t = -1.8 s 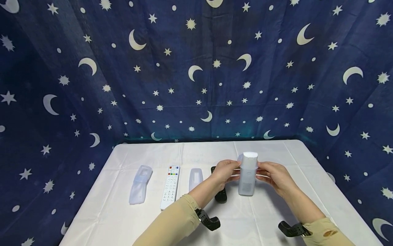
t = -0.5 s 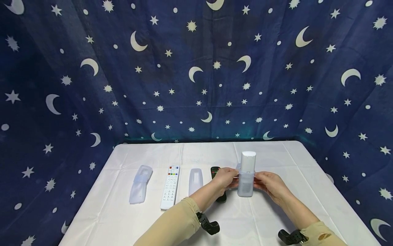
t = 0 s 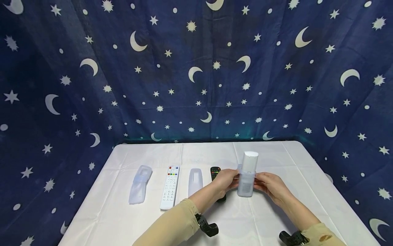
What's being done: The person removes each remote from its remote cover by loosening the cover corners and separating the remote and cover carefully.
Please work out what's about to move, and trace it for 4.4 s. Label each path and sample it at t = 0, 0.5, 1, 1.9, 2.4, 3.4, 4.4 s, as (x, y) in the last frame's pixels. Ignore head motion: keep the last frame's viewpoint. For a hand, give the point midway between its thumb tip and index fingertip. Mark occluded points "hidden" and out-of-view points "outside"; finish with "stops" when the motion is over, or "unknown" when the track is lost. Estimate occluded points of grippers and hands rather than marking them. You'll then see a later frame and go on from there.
right hand: (255, 178) (258, 170) (253, 157) (253, 151) (253, 151) (254, 150) (249, 156)

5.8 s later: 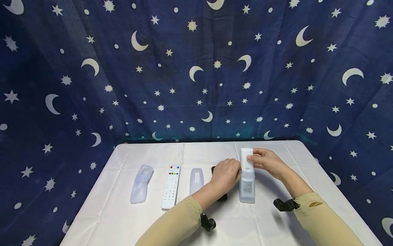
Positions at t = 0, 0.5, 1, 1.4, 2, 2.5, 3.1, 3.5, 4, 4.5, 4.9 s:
left hand: (240, 171) (241, 174) (239, 179) (246, 177) (252, 179) (249, 177) (251, 177) (251, 184) (245, 176) (239, 177) (240, 179)

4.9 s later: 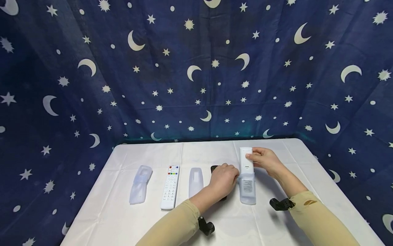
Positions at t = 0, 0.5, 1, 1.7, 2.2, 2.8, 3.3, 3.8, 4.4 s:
white remote control: (247, 174) (248, 174) (250, 167) (247, 165) (247, 165) (247, 165) (244, 163) (245, 164) (245, 167)
left hand: (239, 178) (238, 181) (244, 182) (245, 184) (246, 187) (244, 189) (243, 180) (246, 183) (246, 182)
right hand: (249, 154) (250, 153) (255, 147) (253, 148) (253, 148) (252, 147) (251, 146) (250, 148) (249, 150)

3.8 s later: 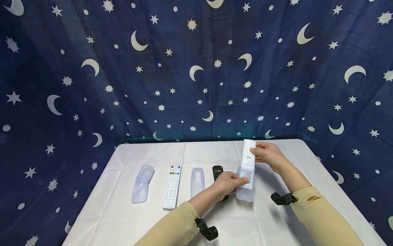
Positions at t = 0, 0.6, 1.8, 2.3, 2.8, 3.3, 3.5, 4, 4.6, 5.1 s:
translucent silicone remote cover: (245, 183) (247, 185) (247, 189) (247, 189) (244, 187) (245, 190) stops
right hand: (252, 148) (252, 150) (248, 154) stops

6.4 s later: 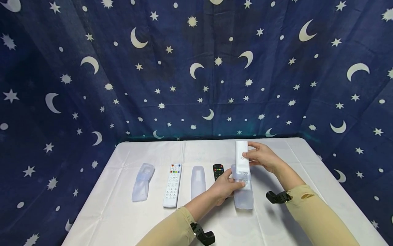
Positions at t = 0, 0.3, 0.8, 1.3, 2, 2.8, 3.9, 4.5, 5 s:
white remote control: (243, 165) (243, 165) (244, 162) (247, 160) (246, 159) (247, 160) (245, 160) (252, 151) (264, 142)
right hand: (246, 149) (246, 150) (247, 146) (251, 144) (250, 144) (251, 145) (249, 145) (259, 136) (272, 131)

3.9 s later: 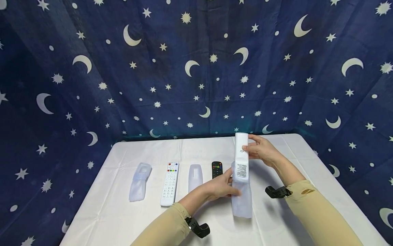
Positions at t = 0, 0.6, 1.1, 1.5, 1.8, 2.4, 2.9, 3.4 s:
white remote control: (242, 157) (248, 148) (260, 139) (261, 142) (261, 144) (263, 154) (260, 170) (263, 177)
translucent silicone remote cover: (242, 191) (243, 190) (238, 188) (234, 181) (234, 178) (238, 177) (240, 179) (241, 180)
left hand: (243, 182) (243, 182) (237, 178) (230, 169) (229, 168) (234, 167) (236, 169) (238, 171)
right hand: (246, 142) (255, 133) (268, 128) (269, 131) (269, 138) (267, 154) (268, 176) (271, 188)

